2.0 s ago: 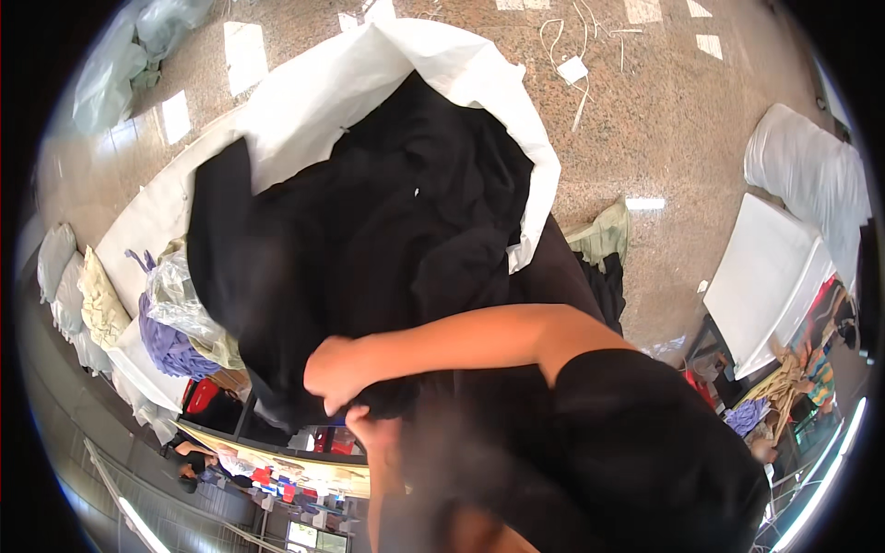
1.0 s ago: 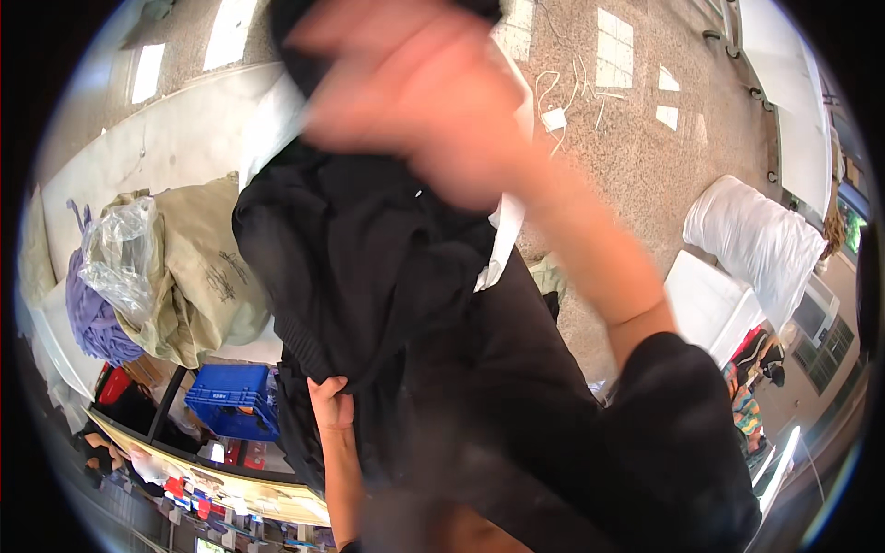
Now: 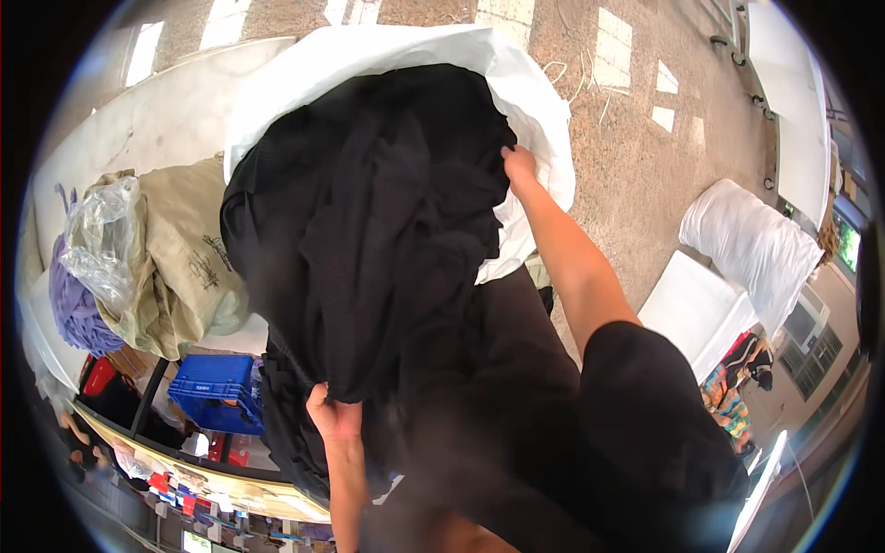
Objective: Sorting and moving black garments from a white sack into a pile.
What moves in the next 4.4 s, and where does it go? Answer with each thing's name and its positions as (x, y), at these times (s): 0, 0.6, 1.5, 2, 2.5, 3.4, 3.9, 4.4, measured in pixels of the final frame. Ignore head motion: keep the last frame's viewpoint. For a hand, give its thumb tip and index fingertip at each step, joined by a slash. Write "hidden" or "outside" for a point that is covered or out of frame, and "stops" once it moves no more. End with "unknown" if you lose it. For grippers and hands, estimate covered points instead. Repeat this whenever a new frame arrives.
bundle of black garments: (366, 228) (373, 237) (387, 228) (319, 291) (311, 284) (317, 295) outside (437, 493)
left hand: (326, 389)/(329, 364) (325, 367)/(319, 331) (308, 387)/(317, 352) (293, 363)/(319, 329) (325, 386)/(326, 365) (327, 397)/(319, 372) outside/(255, 509) (418, 507)/(376, 475)
right hand: (504, 154)/(504, 151) (553, 240)/(533, 239) unknown

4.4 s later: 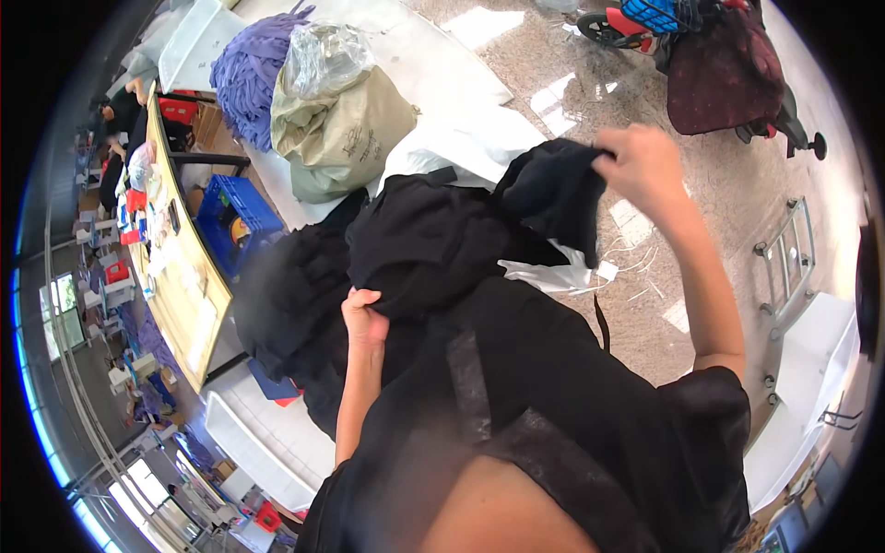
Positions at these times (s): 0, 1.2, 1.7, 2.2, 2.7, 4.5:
bundle of black garments: (449, 235) (462, 218) (437, 188) (416, 224) (398, 262) (342, 388)
left hand: (377, 296)/(379, 263) (406, 270)/(409, 259) (421, 275)/(413, 254) (431, 268)/(436, 263) (436, 286)/(403, 271) (380, 427)/(382, 428)
right hand: (602, 162)/(607, 155) (621, 237)/(615, 230) (426, 247)/(425, 256) (450, 294)/(432, 253) (408, 255)/(385, 237) (337, 401)/(328, 385)

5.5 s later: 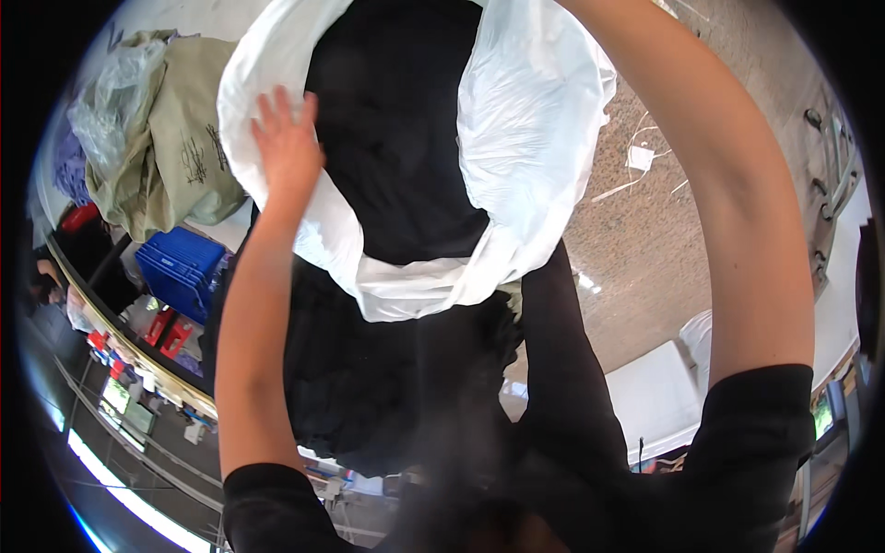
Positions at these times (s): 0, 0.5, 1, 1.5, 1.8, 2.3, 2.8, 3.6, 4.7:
white sack: (422, 159) (391, 166) (394, 185) (419, 200) (419, 200) (419, 200) (431, 187) (422, 160) (422, 160)
bundle of black garments: (394, 131) (403, 123) (391, 144) (416, 168) (419, 195) (403, 289) (402, 164) (443, 142) (416, 133)
left hand: (310, 134)/(310, 91) (272, 110)/(277, 66) (351, 259)/(357, 249) (376, 232)/(388, 205) (383, 350)/(398, 336) (302, 480)/(322, 456) (303, 285)/(292, 260) (364, 133)/(372, 128) (335, 93)/(337, 92)
right hand: outside (414, 122)/(419, 100) (431, 104)/(435, 97) (446, 103)/(474, 81) (473, 221)/(497, 208) (447, 290)/(474, 261) (437, 223)/(425, 197) (348, 121)/(356, 111) outside

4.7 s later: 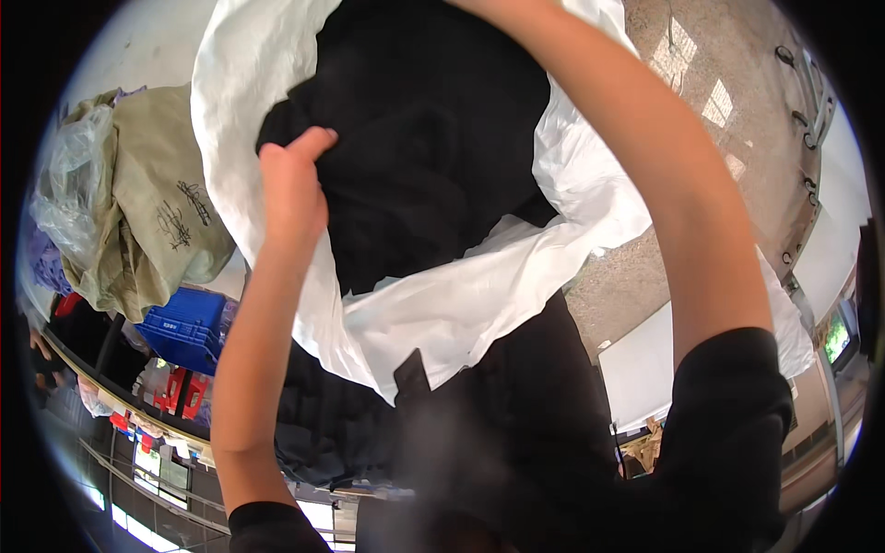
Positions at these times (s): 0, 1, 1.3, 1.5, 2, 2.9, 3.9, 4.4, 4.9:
bundle of black garments: (415, 152) (431, 131) (396, 261) (396, 261) (410, 218) outside outside (327, 471) (314, 445)
left hand: (325, 131)/(326, 129) (376, 208)/(378, 192) (297, 415)/(315, 335) (281, 404)/(295, 327) (411, 332)/(396, 310) outside outside (347, 474)/(359, 482) (360, 452)/(359, 449)
right hand: outside (409, 213)/(402, 211) (480, 306)/(469, 302) (471, 388)/(460, 388) (355, 331)/(350, 243) outside outside (322, 502)/(307, 511) (311, 476)/(299, 463)

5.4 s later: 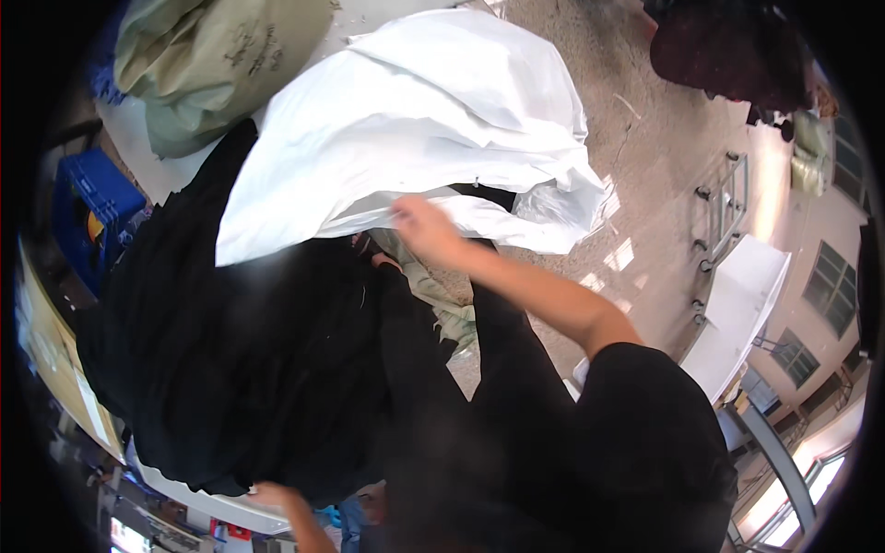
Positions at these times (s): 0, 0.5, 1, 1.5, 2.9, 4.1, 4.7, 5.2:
white sack: (429, 145) (422, 151) (438, 158) (450, 130) stops
bundle of black garments: hidden (452, 124) (452, 124) (415, 147) (424, 134) (478, 115) (478, 138) (442, 151)
left hand: (255, 466)/(248, 467) (439, 127)/(440, 107) (424, 127)/(424, 121) (374, 52)/(344, 68) (361, 69)/(352, 64) (513, 133)/(509, 134) (362, 83)/(365, 70) (372, 118)/(369, 118)
right hand: (388, 236)/(388, 228) (501, 18)/(501, 9) (451, 112)/(460, 78) (449, 91)/(456, 77) (468, 110)/(448, 128) (477, 150)/(476, 133) (601, 145)/(594, 137) (562, 142)/(553, 137)

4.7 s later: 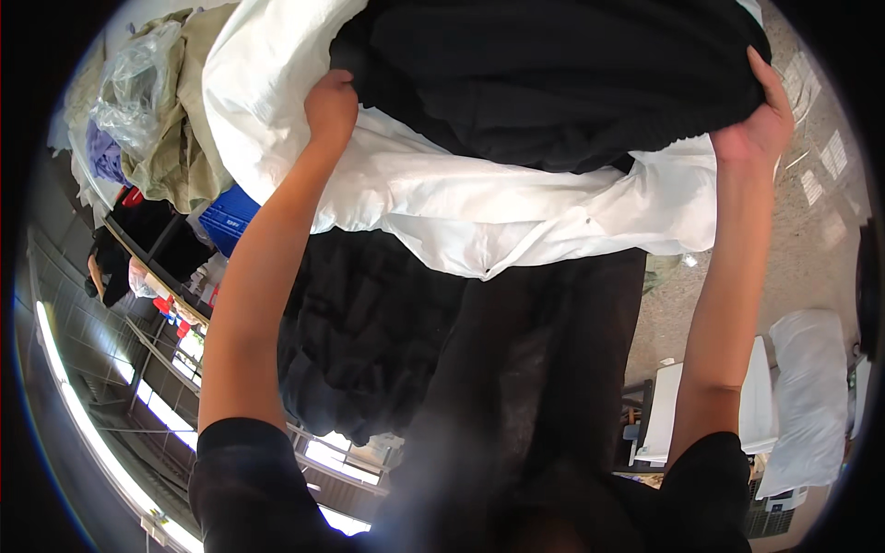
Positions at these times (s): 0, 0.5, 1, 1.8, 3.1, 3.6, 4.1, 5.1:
white sack: (470, 180) (470, 180) (470, 180) (470, 180) (470, 180) (470, 180) (470, 180) (526, 125)
bundle of black garments: (539, 76) (526, 92) (485, 127) outside (427, 483) (431, 423) (405, 423) hidden
left hand: (351, 89)/(348, 70) (425, 84)/(427, 80) (385, 366)/(407, 351) (482, 468)/(480, 465) (457, 468)/(471, 461) (470, 418)/(483, 422) (482, 441)/(482, 442) (346, 45)/(353, 15)
right hand: (753, 53)/(734, 31) (691, 40)/(675, 32) (501, 218)/(502, 163) unknown

